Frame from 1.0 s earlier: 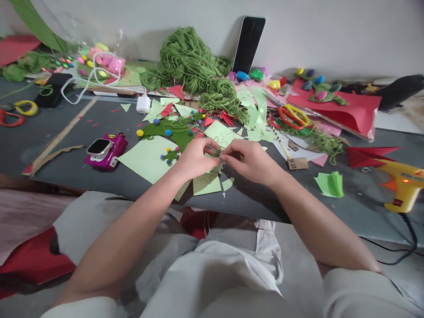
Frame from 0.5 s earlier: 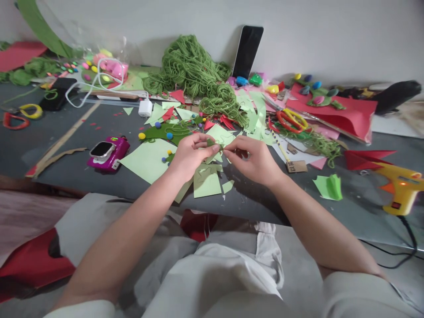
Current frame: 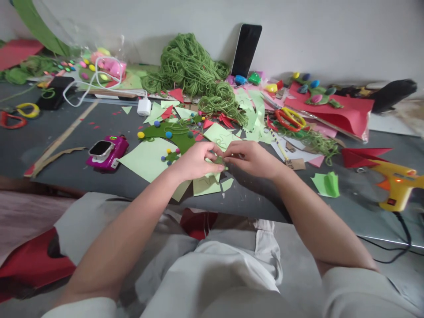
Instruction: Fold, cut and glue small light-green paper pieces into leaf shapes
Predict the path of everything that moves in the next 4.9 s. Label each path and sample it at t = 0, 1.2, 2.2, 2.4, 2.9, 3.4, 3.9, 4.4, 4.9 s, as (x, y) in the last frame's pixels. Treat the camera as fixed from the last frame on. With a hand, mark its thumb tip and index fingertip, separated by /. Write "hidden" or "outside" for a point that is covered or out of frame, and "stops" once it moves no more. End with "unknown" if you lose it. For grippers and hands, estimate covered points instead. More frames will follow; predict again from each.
small light-green paper star with yarn: (217, 160) (217, 161) (215, 147) (216, 148) (215, 146) (216, 148) (218, 152) (218, 152) (214, 148)
left hand: (227, 169)/(223, 159) (224, 169)/(220, 158) (222, 148)/(214, 142) (224, 150)/(217, 143) (224, 150)/(216, 143) (224, 151)/(218, 145) (224, 155)/(222, 148) (224, 154)/(221, 149) (221, 151)/(217, 146)
right hand: (227, 159)/(224, 163) (227, 165)/(225, 168) (225, 154)/(226, 157) (225, 155)/(226, 159) (224, 155)/(227, 158) (228, 155)/(224, 152) (229, 154)/(230, 157) (228, 155)/(229, 158) (227, 148)/(229, 152)

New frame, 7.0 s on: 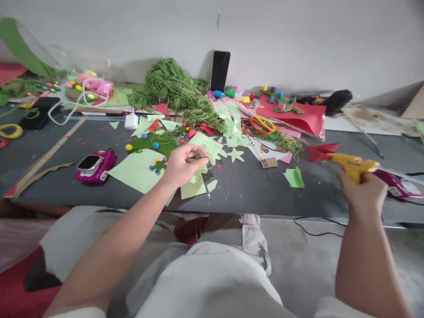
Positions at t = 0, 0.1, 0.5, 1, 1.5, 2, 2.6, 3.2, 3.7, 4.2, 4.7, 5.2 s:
yellow hot glue gun: hidden hidden (265, 169) (250, 171) (250, 170) (249, 171) (249, 171) (272, 168) (291, 163) (303, 170) (307, 170) (303, 170)

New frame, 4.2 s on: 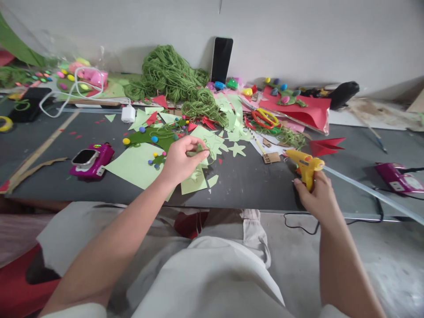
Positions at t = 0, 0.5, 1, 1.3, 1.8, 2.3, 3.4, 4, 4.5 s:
small light-green paper star with yarn: (200, 150) (202, 152) (202, 147) (196, 142) (199, 146) (200, 157) (202, 155) (198, 146) (198, 144)
left hand: (210, 153)/(204, 150) (212, 155)/(207, 151) (208, 147)/(203, 143) (202, 142)/(195, 137) (205, 148)/(198, 144) (210, 163)/(205, 157) (208, 159)/(205, 153) (203, 146)/(199, 141) (204, 146)/(198, 139)
right hand: (295, 180)/(306, 181) (303, 180)/(329, 174) (216, 162)/(212, 147) (205, 146)/(209, 153) (208, 149)/(209, 154) (208, 156)/(210, 160) (210, 152)/(211, 157) (208, 149)/(210, 153) (208, 147)/(212, 152)

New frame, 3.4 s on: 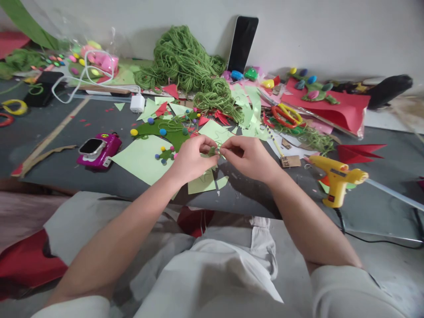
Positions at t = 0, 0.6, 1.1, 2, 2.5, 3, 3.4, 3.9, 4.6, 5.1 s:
small light-green paper star with yarn: (213, 153) (209, 143) (210, 141) (207, 147) (208, 147) (207, 148) (209, 151) (211, 155) stops
left hand: (219, 158)/(217, 151) (216, 144)/(211, 137) (217, 144)/(210, 136) (216, 147)/(210, 139) (217, 148)/(211, 138) (217, 149)/(210, 138) (217, 156)/(211, 140) (212, 156)/(212, 138) (210, 156)/(209, 138) (216, 160)/(210, 140)
right hand: (223, 151)/(223, 156) (221, 148)/(222, 152) (221, 145)/(225, 151) (220, 150)/(224, 158) (222, 151)/(223, 158) (222, 153)/(225, 160) (224, 162)/(226, 167) stops

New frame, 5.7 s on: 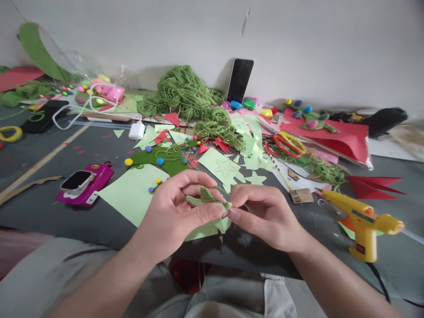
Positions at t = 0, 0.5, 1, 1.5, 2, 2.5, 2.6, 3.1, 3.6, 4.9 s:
small light-green paper star with yarn: (213, 205) (208, 202) (204, 192) (209, 194) (209, 193) (209, 193) (209, 193) (210, 193) (209, 192) (210, 196)
left hand: (220, 210)/(211, 187) (220, 204)/(208, 187) (219, 196)/(205, 184) (223, 196)/(209, 185) (221, 194)/(207, 184) (221, 195)/(209, 185) (221, 195)/(210, 187) (223, 194)/(210, 186) (223, 194)/(211, 183) (211, 186)/(209, 191)
right hand: (228, 215)/(230, 222) (226, 214)/(230, 221) (224, 213)/(216, 186) (226, 196)/(228, 200) (224, 195)/(226, 198) (225, 195)/(226, 199) (226, 194)/(227, 199) (227, 193)/(227, 198) (224, 191)/(226, 196) (254, 160)/(253, 153)

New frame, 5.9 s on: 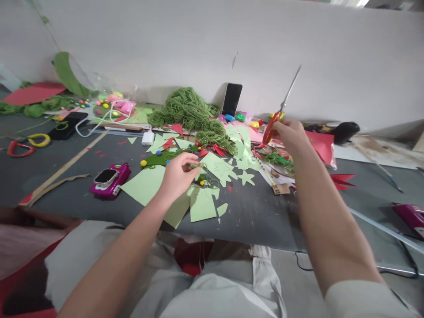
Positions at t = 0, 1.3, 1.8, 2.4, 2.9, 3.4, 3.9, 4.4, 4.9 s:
small light-green paper star with yarn: (196, 166) (190, 151) (190, 152) (193, 155) (206, 165) (215, 177) (212, 174) (210, 176) (183, 156)
scissors with red and yellow handles: (280, 113) (219, 176) (217, 175) (247, 157) (236, 162) (241, 164) stops
left hand: (200, 169)/(198, 162) (186, 153)/(190, 148) (187, 154)/(191, 148) (195, 158)/(192, 148) (213, 173)/(207, 161) (216, 172)/(211, 169) (213, 171)/(210, 167) (213, 177)/(209, 170) (186, 160)/(184, 156)
right hand: (269, 125)/(272, 130) (218, 180)/(223, 191) (214, 178)/(224, 191) (244, 165)/(256, 169) (230, 163)/(227, 163) (220, 169)/(225, 176) (215, 173)/(219, 180) (212, 175)/(217, 181) (203, 182)/(202, 181)

